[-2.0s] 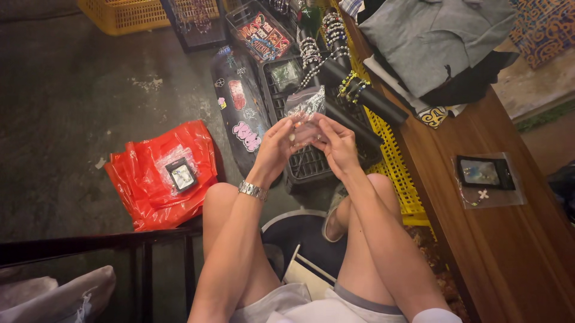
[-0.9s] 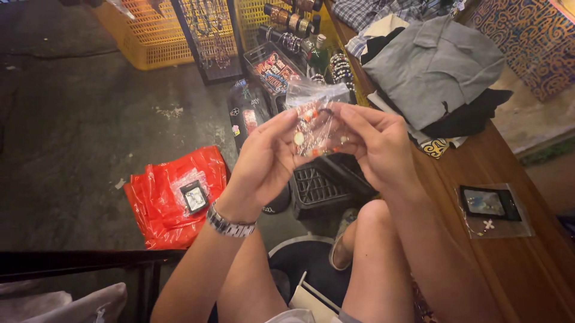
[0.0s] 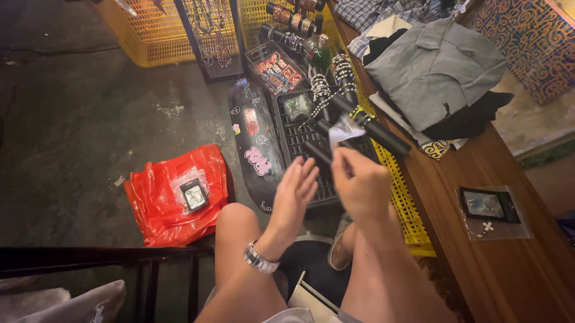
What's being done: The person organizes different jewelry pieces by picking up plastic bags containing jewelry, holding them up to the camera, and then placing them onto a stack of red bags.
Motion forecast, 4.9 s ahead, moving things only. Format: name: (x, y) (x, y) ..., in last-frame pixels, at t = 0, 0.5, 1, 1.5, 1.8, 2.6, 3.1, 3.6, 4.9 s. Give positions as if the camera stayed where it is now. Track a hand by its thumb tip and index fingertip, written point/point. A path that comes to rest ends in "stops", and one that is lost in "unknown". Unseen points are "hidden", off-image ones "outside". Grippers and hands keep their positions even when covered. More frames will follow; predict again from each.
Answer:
clear zip bag with orange bead bracelet: (346, 139) (297, 173) (305, 176) (261, 145) (207, 138) (190, 198) stops
black jewelry pouch with clear window: (489, 205) (489, 205) (489, 205) (489, 205) (489, 205) (489, 205) (489, 205) (489, 205) (509, 205)
left hand: (299, 168)/(301, 159) (290, 171)/(312, 169) (294, 169)/(309, 185) (260, 139)/(266, 149) (198, 138)/(200, 137) (181, 211)/(170, 209) (232, 151)/(231, 147) (367, 152)/(368, 147) (513, 233)/(517, 187)
right hand: (333, 152)/(334, 149) (318, 179)/(317, 168) (327, 176)/(313, 169) (278, 144)/(271, 145) (217, 139)/(214, 137) (197, 188)/(199, 189) (246, 150)/(245, 148) (389, 160)/(386, 153) (525, 214)/(523, 211)

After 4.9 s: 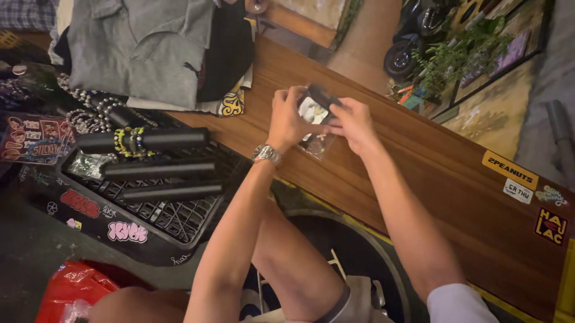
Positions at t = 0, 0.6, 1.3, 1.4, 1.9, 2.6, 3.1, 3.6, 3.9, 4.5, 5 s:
black jewelry pouch with clear window: (314, 108) (182, 149) (61, 296) (74, 284) (82, 256) (73, 272) (84, 254) (82, 271) stops
left hand: (329, 133)/(305, 91) (160, 154)/(154, 142) (46, 309)/(43, 301) (62, 297)/(59, 290) (74, 282)/(46, 279) (84, 268)/(79, 262) (79, 266)/(62, 256) (79, 267)/(87, 252) (81, 267)/(92, 258) (86, 265)/(97, 252) (80, 265)/(95, 248)
right hand: (328, 105)/(328, 101) (184, 122)/(189, 123) (64, 287)/(72, 271) (81, 275)/(85, 261) (105, 236)/(106, 226) (88, 256)/(91, 230) (93, 249)/(90, 234) (89, 258)/(90, 233) (89, 270)/(89, 245) (87, 270)/(89, 246) (89, 265)/(92, 244)

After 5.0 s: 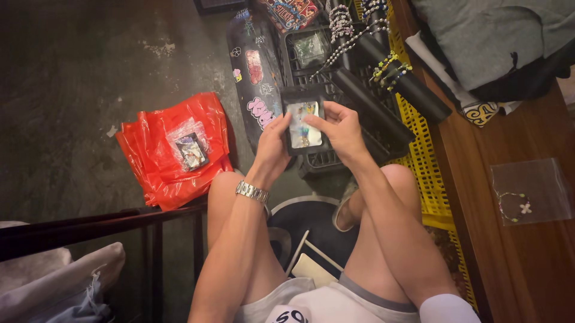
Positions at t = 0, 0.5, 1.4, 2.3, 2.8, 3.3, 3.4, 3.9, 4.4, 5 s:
black jewelry pouch with clear window: (304, 120) (300, 118) (300, 119) (293, 116) (205, 100) (180, 154) (181, 154) (181, 160) stops
clear zip bag with cross charm bracelet: (529, 191) (529, 191) (529, 191) (529, 191) (529, 191) (529, 191) (529, 191) (529, 191) (529, 191) (546, 201)
left hand: (290, 113)/(302, 112) (285, 110)/(297, 106) (292, 111)/(301, 110) (283, 107)/(293, 109) (204, 100)/(196, 95) (177, 161)/(173, 156) (176, 163)/(172, 157) (200, 94)/(196, 88) (358, 98)/(359, 90) (530, 194)/(531, 165)
right hand: (300, 119)/(308, 108) (311, 110)/(309, 102) (313, 109)/(309, 104) (302, 106)/(302, 102) (211, 91)/(217, 91) (190, 148)/(195, 143) (192, 148)/(197, 144) (226, 111)/(226, 109) (406, 111)/(404, 103) (540, 233)/(539, 238)

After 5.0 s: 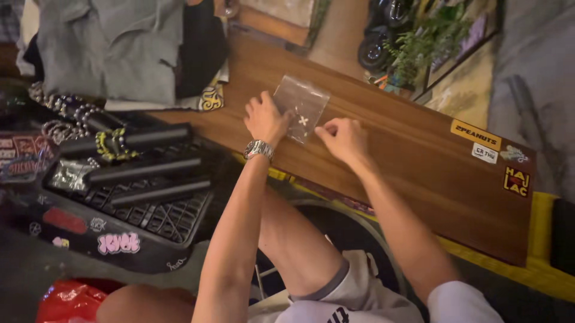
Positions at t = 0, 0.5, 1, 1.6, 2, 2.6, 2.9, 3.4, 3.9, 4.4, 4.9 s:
clear zip bag with cross charm bracelet: (299, 109) (295, 99) (128, 169) (67, 263) (75, 264) (81, 274) (82, 273) (86, 283) (130, 272) (113, 272) (113, 270)
left hand: (290, 114)/(270, 99) (287, 111)/(281, 112) (122, 189)/(123, 171) (41, 302)/(51, 276) (31, 289)/(33, 275) (59, 280)/(54, 273) (64, 278)/(57, 274) (81, 272)/(77, 270) (102, 263)/(106, 261) (83, 266)/(89, 262) (100, 263)/(104, 262)
right hand: (317, 130)/(324, 129) (305, 118)/(309, 118) (169, 170)/(166, 153) (110, 246)/(104, 230) (118, 250)/(113, 233) (98, 241)/(92, 233) (94, 246)/(90, 237) (89, 268)/(79, 262) (115, 262)/(113, 257) stops

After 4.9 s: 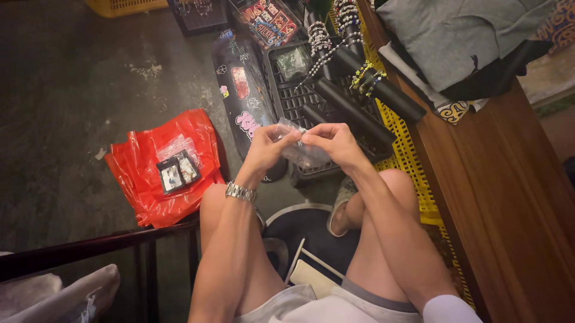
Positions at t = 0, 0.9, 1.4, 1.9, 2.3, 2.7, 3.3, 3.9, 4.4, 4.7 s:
clear zip bag with cross charm bracelet: (303, 146) (294, 137) (308, 125) (296, 118) (300, 130) (300, 129) (292, 116) (224, 86) (190, 151) (185, 170)
left hand: (307, 135)/(302, 136) (301, 128)/(297, 126) (304, 138)/(306, 125) (280, 115)/(290, 109) (277, 113)/(290, 108) (271, 117)/(281, 111) (271, 111)/(272, 95) (201, 86)/(194, 64) (178, 150)/(168, 142) (167, 176)/(160, 168)
right hand: (303, 140)/(303, 136) (311, 132)/(312, 130) (345, 104)/(335, 104) (322, 127)/(314, 121) (328, 122)/(317, 118) (329, 121)/(317, 118) (323, 122)/(311, 118) (253, 91)/(245, 81) (203, 147)/(200, 141) (197, 164)/(197, 155)

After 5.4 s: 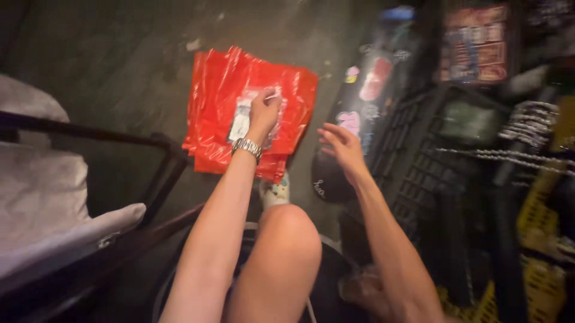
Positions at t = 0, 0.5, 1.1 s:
left hand: (280, 99)/(274, 90) (418, 245)/(425, 223) (415, 263)/(415, 247)
right hand: (325, 133)/(325, 123) (559, 305)/(550, 277) (487, 306)/(486, 294)

